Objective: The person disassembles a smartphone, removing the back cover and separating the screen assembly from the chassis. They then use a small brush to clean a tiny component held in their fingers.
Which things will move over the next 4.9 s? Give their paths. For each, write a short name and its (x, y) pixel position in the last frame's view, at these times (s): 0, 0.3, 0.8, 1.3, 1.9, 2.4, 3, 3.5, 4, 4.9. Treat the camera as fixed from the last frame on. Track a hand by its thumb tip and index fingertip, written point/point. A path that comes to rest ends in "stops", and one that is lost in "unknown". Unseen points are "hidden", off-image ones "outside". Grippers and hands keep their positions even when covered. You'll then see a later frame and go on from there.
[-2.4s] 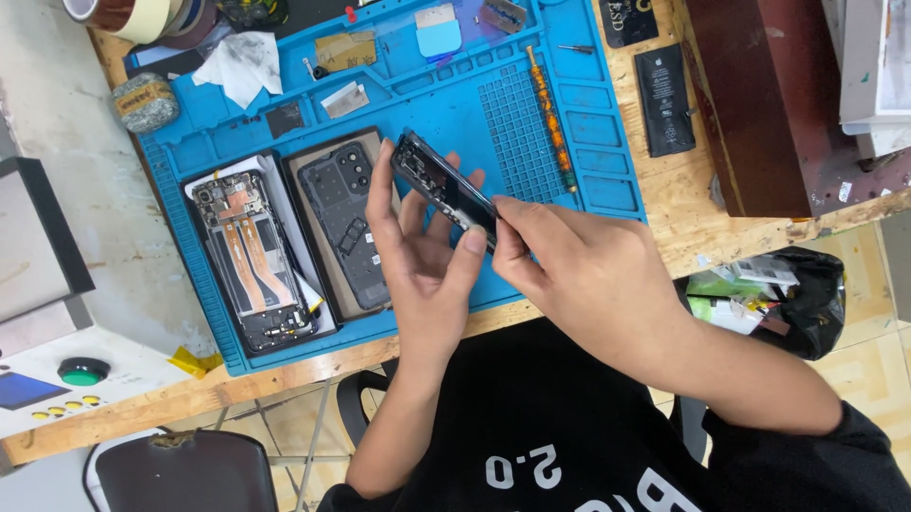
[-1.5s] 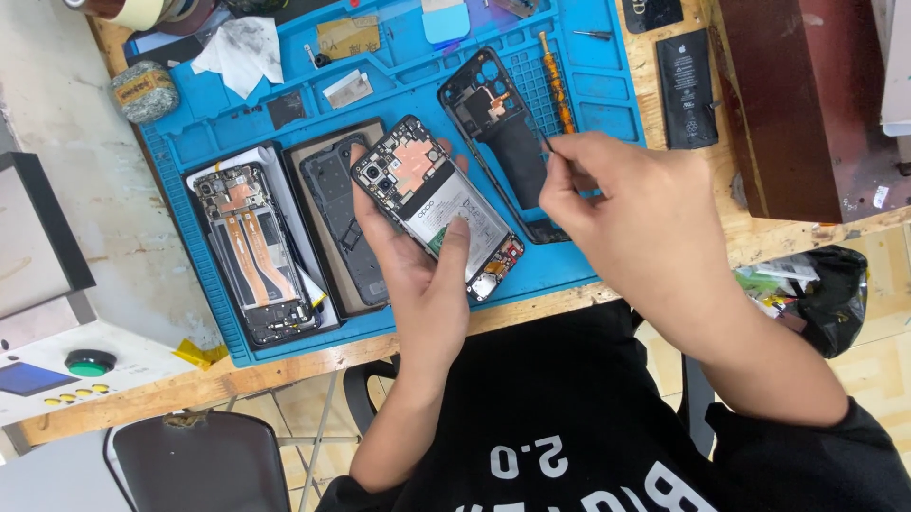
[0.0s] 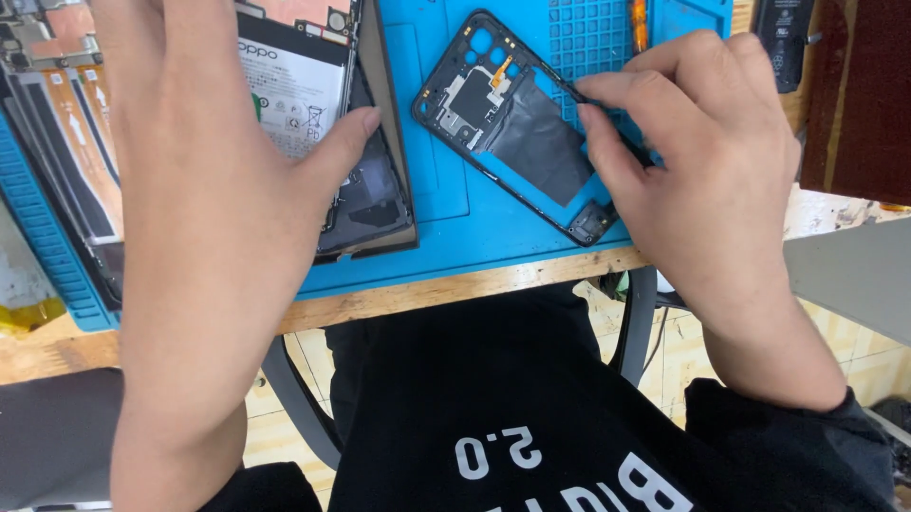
opened OPPO phone body with white battery: (285, 92) (301, 105) (308, 108) stops
black phone back frame: (524, 131) (538, 119) (534, 116) (527, 115) (514, 113) (530, 137) (541, 136) (553, 133) (555, 139) (530, 152)
left hand: (374, 101)/outside (373, 98)/outside (593, 237)/(597, 174) (576, 228)/(587, 171) (557, 236)/(574, 177) (588, 262)/(568, 192) (578, 274)/(583, 216) (539, 270)/(538, 225) (479, 112)/(530, 61) (515, 115)/(538, 75)
right hand: (591, 94)/(593, 85) (589, 80)/(597, 75) (581, 83)/(588, 68) (581, 76)/(583, 76) (566, 72)/(585, 69) (567, 82)/(577, 64) (572, 75)/(585, 74) (588, 66)/(604, 64) (585, 77)/(603, 97) (540, 170)/(505, 155)

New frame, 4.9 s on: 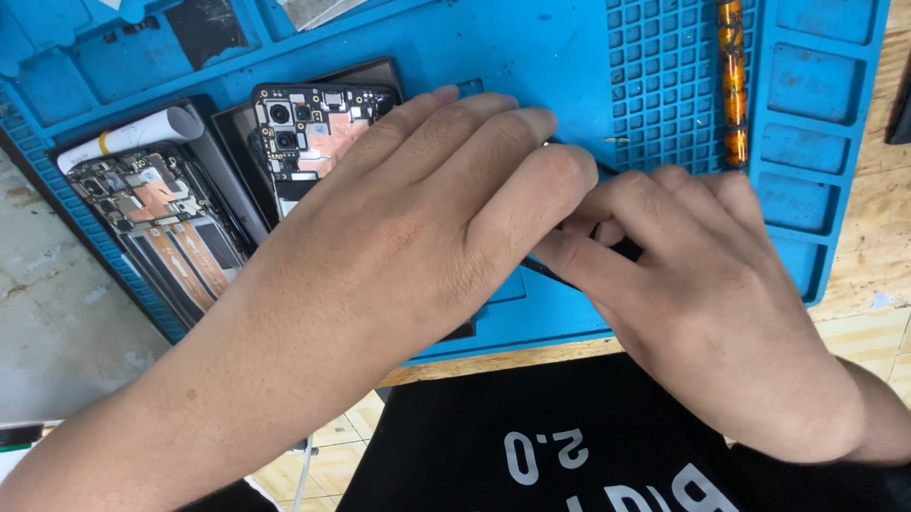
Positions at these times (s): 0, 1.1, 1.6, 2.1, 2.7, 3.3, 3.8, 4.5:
black phone back frame: (569, 213) (571, 229) (604, 205) (596, 207) (595, 212) (601, 217) (612, 215) (617, 199)
left hand: (537, 210)/(555, 189) (503, 212)/(554, 171) (529, 187)/(554, 168) (553, 236)/(547, 191) (539, 240)/(534, 201) (538, 247)/(535, 219) (530, 256)/(527, 234) (509, 266)/(505, 251)
right hand: (577, 245)/(532, 239) (593, 263)/(562, 232) (576, 267)/(586, 257) (574, 284)/(591, 271) (562, 284)/(570, 256) (556, 272)/(563, 273) (564, 327)/(559, 281) (596, 309)/(589, 287)

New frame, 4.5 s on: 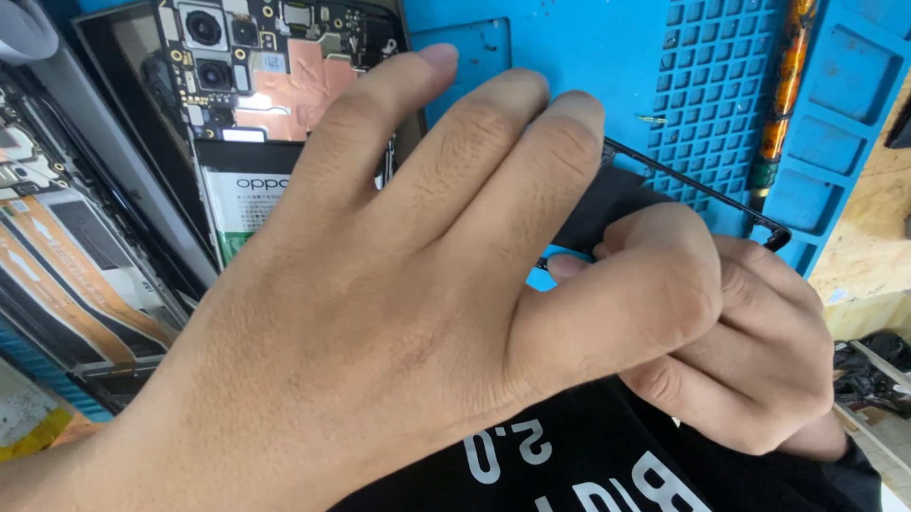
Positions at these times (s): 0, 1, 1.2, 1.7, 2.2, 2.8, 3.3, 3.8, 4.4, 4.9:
black phone back frame: (612, 199) (605, 245) (583, 225) (589, 233) (604, 240) stops
tiny metal phone component: (652, 119) (652, 119) (652, 119) hidden hidden outside outside outside outside outside
left hand: (513, 282)/(521, 269) (528, 276)/(616, 252) (480, 256)/(594, 254) (448, 288)/(590, 310) unknown
right hand: (606, 331)/(595, 303) (807, 201)/(822, 186) (683, 160)/(722, 126) (655, 152)/(688, 150) (803, 493)/outside outside unknown

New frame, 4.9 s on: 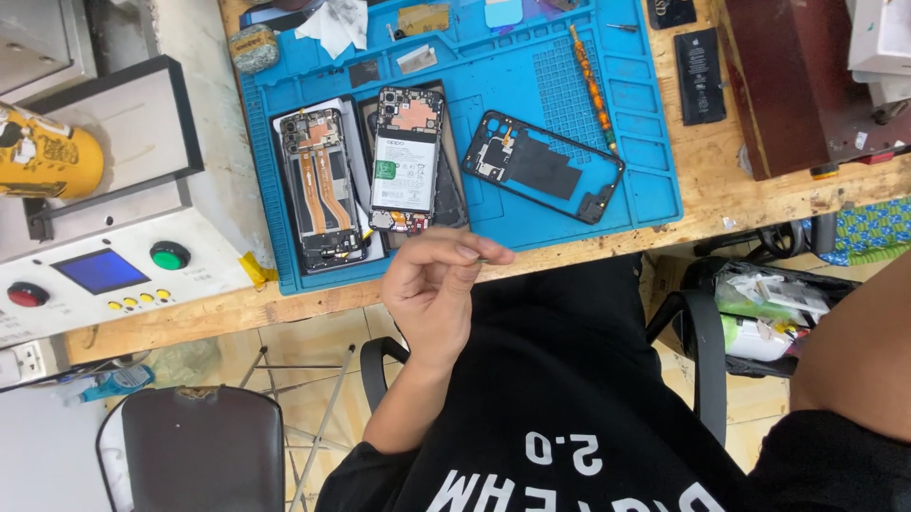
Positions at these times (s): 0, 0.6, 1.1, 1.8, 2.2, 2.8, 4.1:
tiny metal phone component: (484, 260) (479, 257) (517, 259) (511, 271) (509, 273) (530, 253) (530, 258)
slim blade tool with orange-taped handle: hidden (702, 207) (573, 231) (590, 264) (589, 265) (604, 235) (602, 246)
left hand: (471, 255)/(469, 259) (465, 257)/(464, 253) (500, 258)/(502, 248) (522, 272)/(500, 284) (536, 274)/(507, 287) (466, 357)/(513, 332) (529, 263)/(518, 253)

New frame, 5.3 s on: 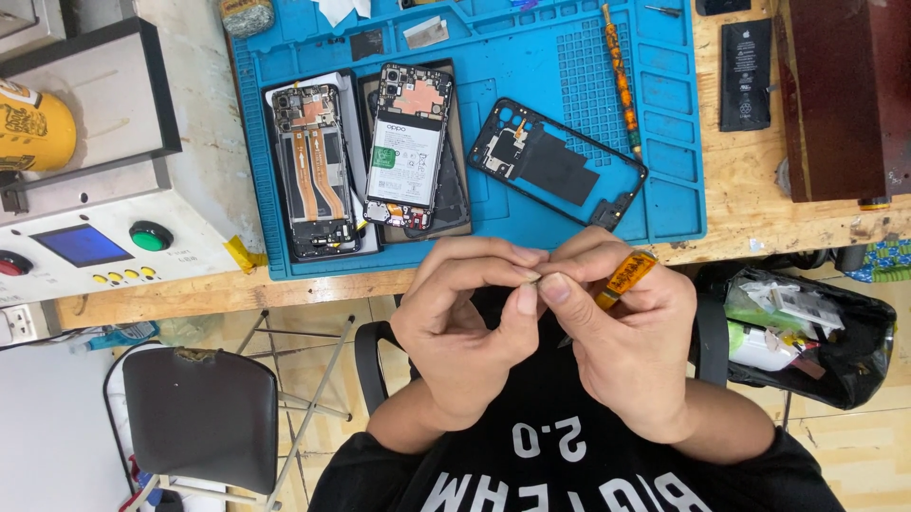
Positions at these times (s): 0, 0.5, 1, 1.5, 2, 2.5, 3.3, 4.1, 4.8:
tiny metal phone component: (538, 280) (538, 276) (534, 287) (507, 257) stops
slim blade tool with orange-taped handle: (622, 280) (629, 263) (612, 271) (755, 219) (627, 261) (635, 288) (630, 285) (626, 287) (622, 287)
left hand: (538, 279)/(529, 280) (420, 312)/(475, 318) (526, 295)/(525, 284) (506, 259)/(502, 257) (503, 263)/(499, 263) stops
right hand: (549, 282)/(554, 280) (562, 275)/(555, 287) (561, 275)/(546, 283) (724, 189)/(697, 184) (574, 263)/(549, 268) (578, 279)/(564, 280) (573, 268)/(561, 276) (571, 274)/(560, 277) (567, 270)/(553, 278)

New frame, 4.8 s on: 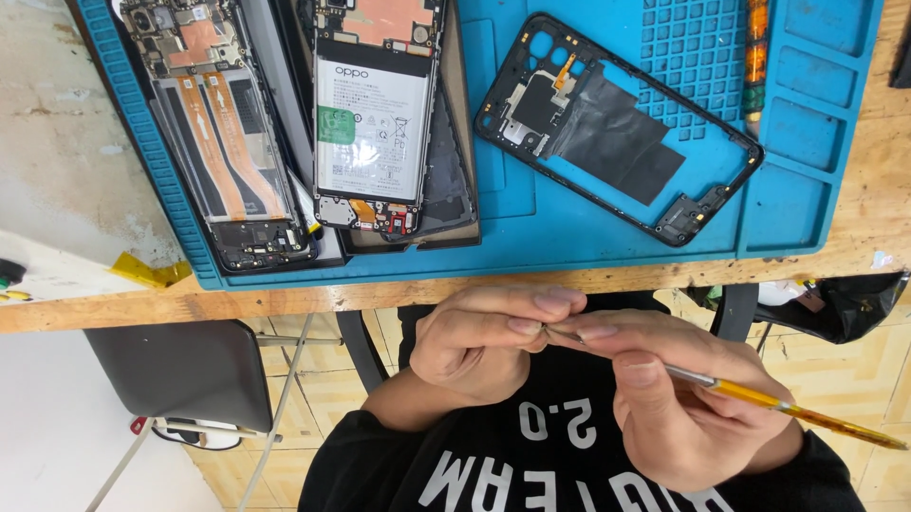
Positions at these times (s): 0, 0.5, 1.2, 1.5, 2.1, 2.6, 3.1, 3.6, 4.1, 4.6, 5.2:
slim blade tool with orange-taped handle: (729, 387) (726, 381) (722, 385) (721, 393) (724, 371) (725, 383) (729, 393) (731, 337) (735, 369) (735, 374) (732, 336)
left hand: (537, 330)/(527, 327) (535, 330)/(526, 329) (536, 338)/(523, 331) (533, 340)/(522, 330) (532, 321)/(524, 327) (523, 332)/(523, 329) (519, 335)/(525, 327) (527, 324)/(522, 328) (528, 325)/(522, 331) (529, 322)/(525, 330) (527, 336)/(535, 332)

